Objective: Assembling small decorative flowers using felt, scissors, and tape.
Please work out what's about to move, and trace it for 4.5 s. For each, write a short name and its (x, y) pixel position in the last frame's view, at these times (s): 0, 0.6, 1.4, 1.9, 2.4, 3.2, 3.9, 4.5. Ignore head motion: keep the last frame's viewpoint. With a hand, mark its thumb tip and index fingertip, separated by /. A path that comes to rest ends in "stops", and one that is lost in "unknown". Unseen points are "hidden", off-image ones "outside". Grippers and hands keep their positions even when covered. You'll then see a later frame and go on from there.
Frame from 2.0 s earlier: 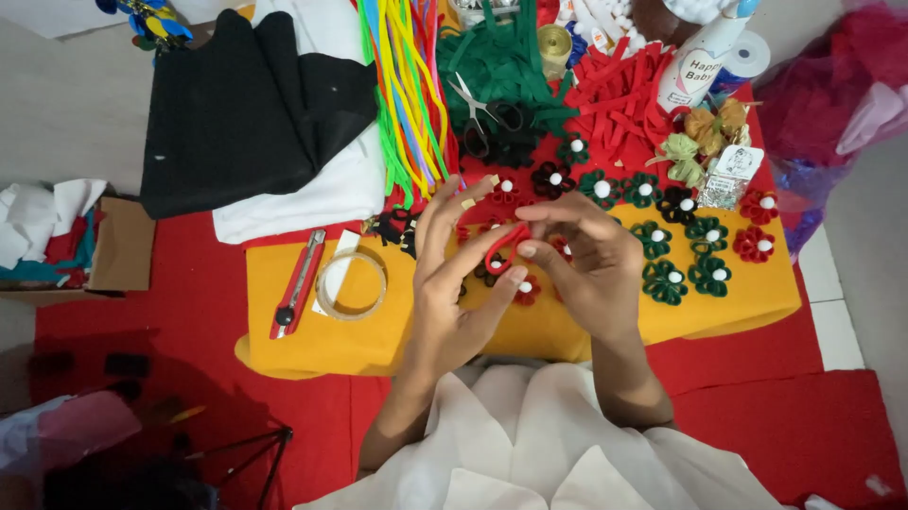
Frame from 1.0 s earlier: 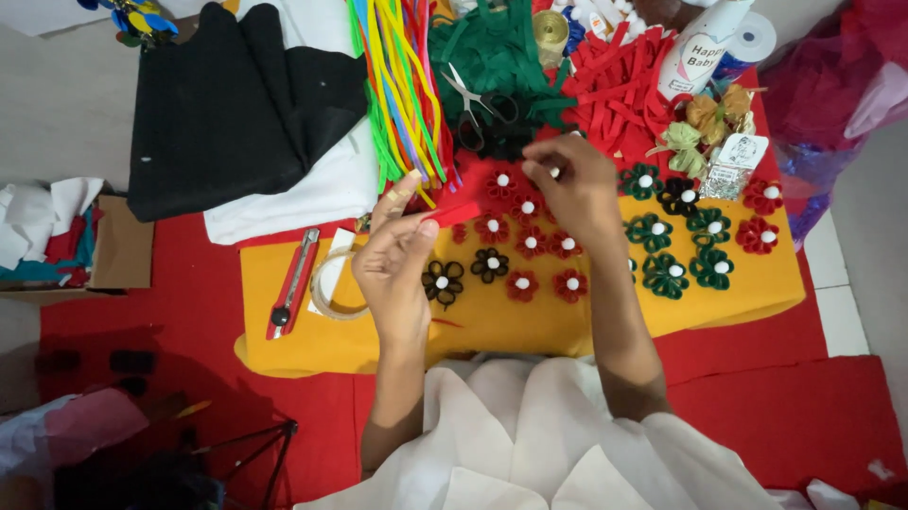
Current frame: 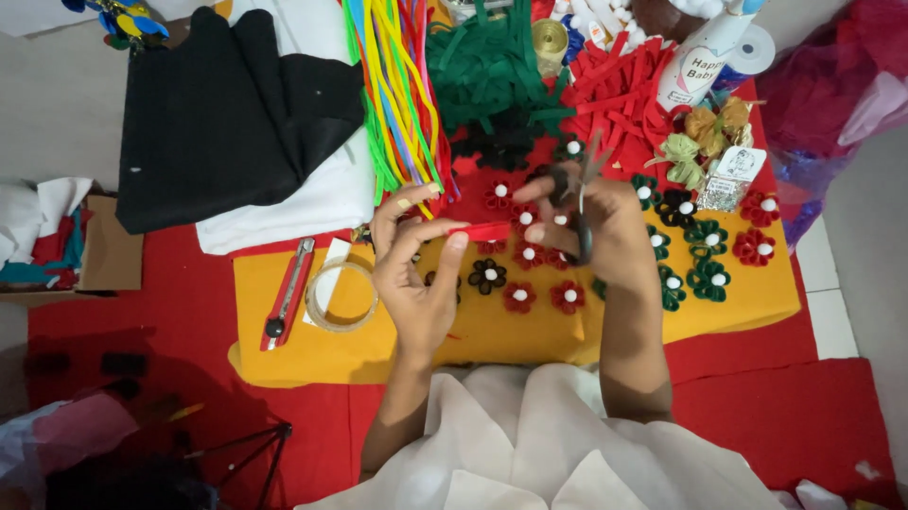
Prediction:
black-handled scissors: (579, 191) (574, 252) (552, 327) (557, 333) (673, 272) (584, 263) (608, 69) (597, 77)
red felt strip: (484, 231) (491, 245) (496, 268) (522, 299) (499, 281) (516, 269) (492, 233) (490, 223)
left hand: (464, 231)/(464, 228) (495, 250)/(508, 240) (501, 268)/(494, 270) (528, 305)/(516, 295) (502, 289)/(489, 285) (511, 279)/(501, 273) (484, 245)/(473, 244) (480, 235)/(471, 231)
right hand: (514, 235)/(538, 216) (497, 251)/(514, 237) (601, 370)/(527, 366) (612, 364)/(539, 368) (681, 294)/(624, 302) (530, 263)/(543, 253) (596, 109)/(642, 62) (508, 220)/(515, 211)

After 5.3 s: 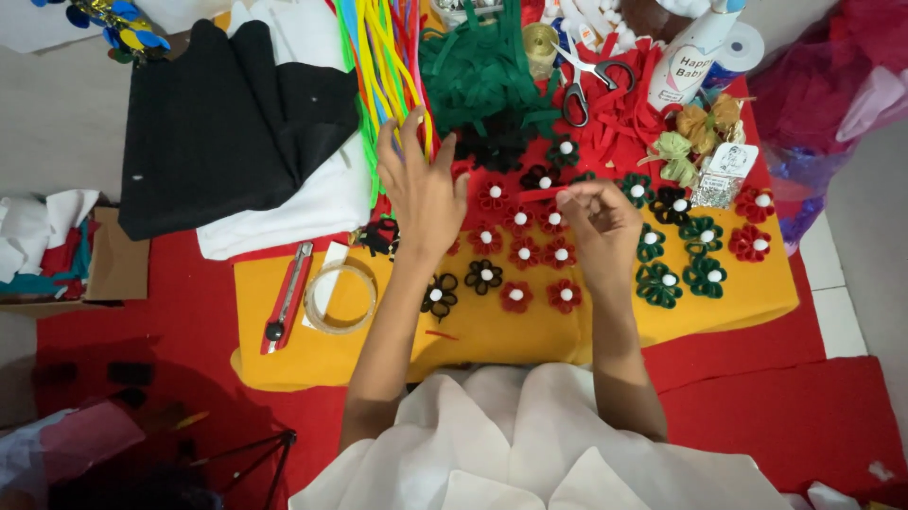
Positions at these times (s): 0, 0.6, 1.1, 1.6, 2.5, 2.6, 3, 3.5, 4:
red felt strip: (543, 194) (495, 236) (483, 249) (493, 281) (466, 268) (465, 268) (471, 266) (478, 277) (492, 264)
left hand: (460, 176)/(451, 142) (501, 258)/(481, 204) (497, 261)/(494, 233) (504, 278)/(511, 271) (469, 264)/(479, 263) (468, 263)/(478, 264) (473, 262)/(484, 261) (484, 271)/(493, 265) (491, 257)/(504, 250)
right hand: (562, 195)/(565, 190) (505, 239)/(514, 234) (490, 246)/(495, 245) (499, 211)/(497, 203) (487, 265)/(484, 263) (492, 262)/(487, 263) (494, 258)/(490, 257) (498, 263)/(516, 254) (507, 255)/(510, 249)

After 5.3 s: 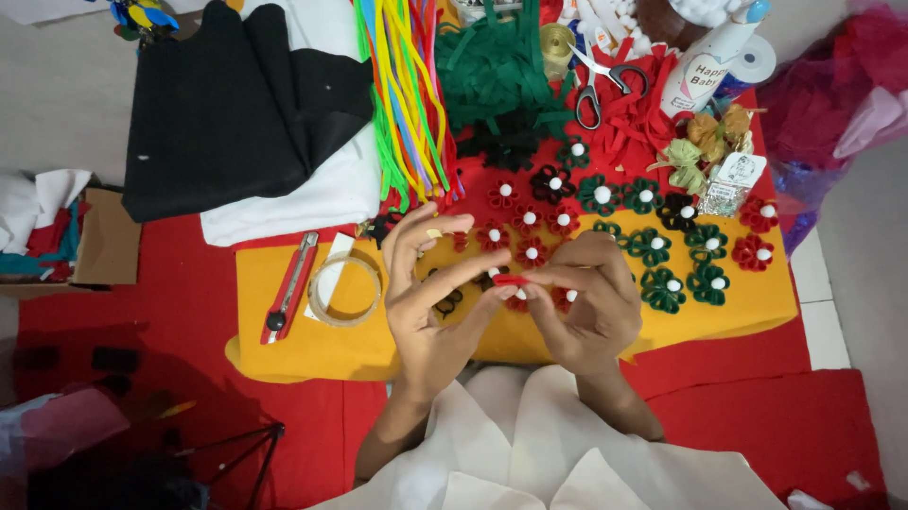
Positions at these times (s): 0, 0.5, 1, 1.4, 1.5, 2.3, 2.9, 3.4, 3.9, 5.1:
red felt strip: (509, 280) (525, 246) hidden hidden hidden (469, 238) (461, 242) (459, 242) (456, 246) (451, 247)
left hand: (515, 278)/(508, 255) (455, 270)/(468, 242) (453, 262)/(451, 254) (466, 253)/(465, 238) (461, 243)/(462, 230) (452, 257)/(454, 251) (448, 249)/(455, 246) (447, 249)/(448, 252) (441, 249)/(450, 237) (450, 259)/(441, 245)
right hand: (530, 272)/(529, 273) (536, 241)/(535, 239) (480, 220)/(480, 221) (528, 215)/(529, 212) (534, 217)/(536, 213) (478, 237)/(480, 240) (469, 251)/(475, 250) (462, 253)/(472, 250) (462, 250)/(471, 247) (461, 230)/(467, 239)

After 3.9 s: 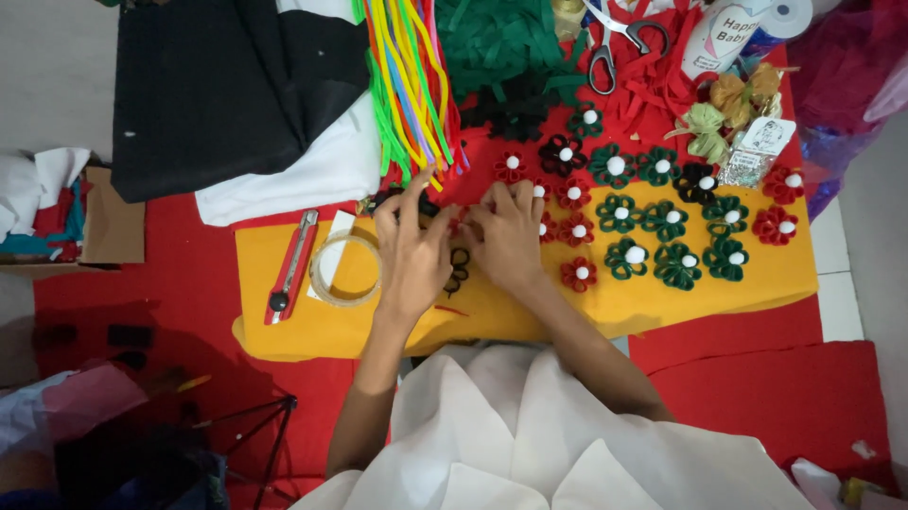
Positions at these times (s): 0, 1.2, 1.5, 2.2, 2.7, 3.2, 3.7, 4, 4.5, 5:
left hand: (443, 225)/(453, 213) (453, 235)/(443, 221) (453, 235)/(444, 224) (452, 236)/(444, 225) (447, 236)/(442, 219) (434, 246)/(416, 191) (463, 239)/(446, 191) (501, 238)/(496, 221) (462, 247)/(467, 250) (430, 259)/(436, 246)
right hand: (465, 226)/(474, 223) (464, 206)/(470, 215) (475, 216)/(476, 207) (475, 229)/(479, 217) (483, 214)/(480, 201) (476, 223)/(472, 206) (497, 218)/(500, 220) (505, 229)/(505, 224) (570, 160)/(566, 146) (646, 73)/(646, 85)

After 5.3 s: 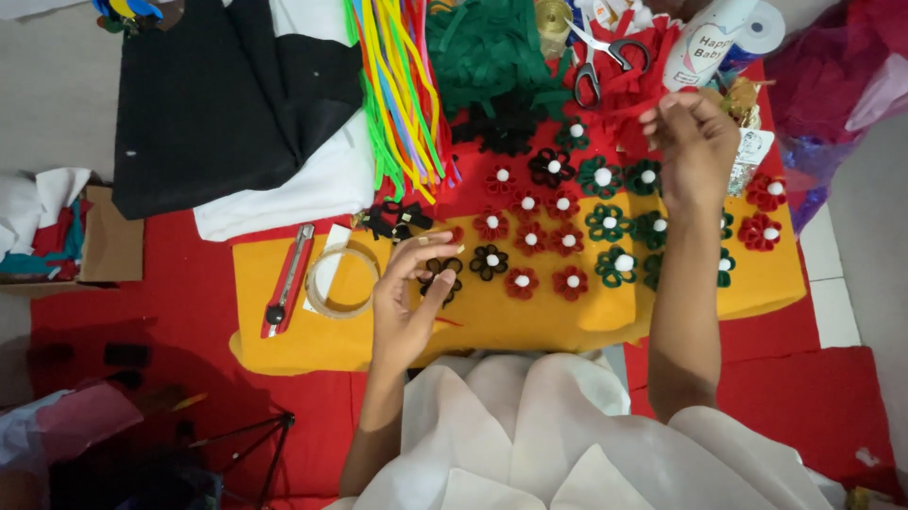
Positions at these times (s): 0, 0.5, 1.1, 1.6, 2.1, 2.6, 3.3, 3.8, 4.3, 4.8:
red felt strip: (633, 111) (647, 104) (633, 130) (591, 159) (514, 241) (503, 241) (584, 152) hidden hidden hidden
left hand: (450, 269)/(456, 252) (441, 275)/(442, 255) (439, 274)/(441, 254) (438, 273)/(434, 239) (498, 243)/(426, 175) (481, 239)/(407, 192) (428, 246)/(383, 233) (387, 277)/(354, 265) stops
right hand: (665, 100)/(658, 106) (653, 111)/(663, 87) (634, 121)/(637, 113) (615, 160)/(616, 143) (532, 246)/(540, 231) (520, 245)/(523, 233) (608, 128)/(608, 143) (655, 83)/(639, 71) (666, 71)/(663, 74) (476, 154)/(474, 142)

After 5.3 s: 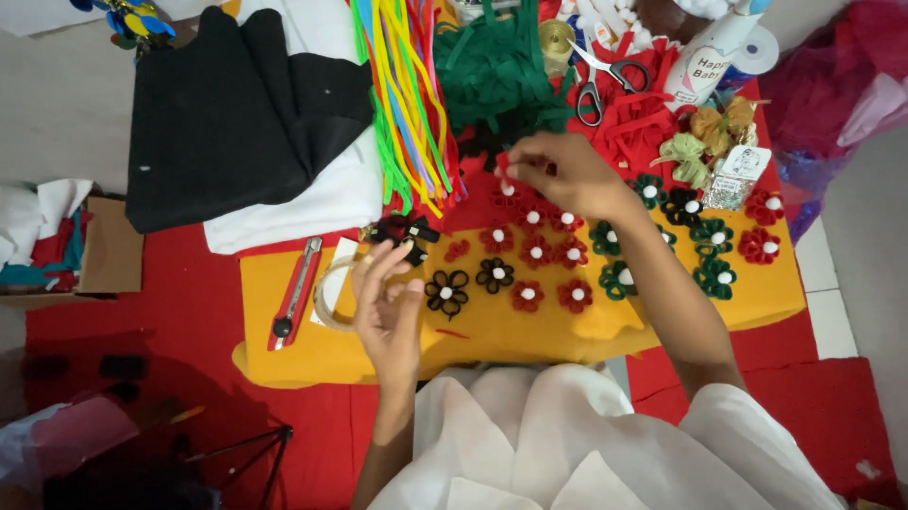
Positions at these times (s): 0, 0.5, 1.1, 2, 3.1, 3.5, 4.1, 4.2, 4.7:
red felt strip: (501, 169) (494, 252) (500, 235) (501, 267) (485, 277) (478, 275) (482, 278) (483, 279) (501, 288)
left hand: (419, 280)/(403, 250) (477, 253)/(475, 251) (449, 261)/(443, 228) (511, 286)/(485, 234) (489, 277)/(491, 272) (484, 273)/(484, 271) (486, 280)/(484, 275) (488, 281)/(484, 276) (507, 287)/(504, 279)
right hand: (513, 174)/(506, 173) (502, 260)/(495, 246) (520, 249)/(517, 237) (507, 269)/(505, 265) (504, 264)/(502, 263) (509, 272)/(507, 272) (501, 269)/(502, 268) (500, 271)/(502, 268) (521, 276)/(517, 269)

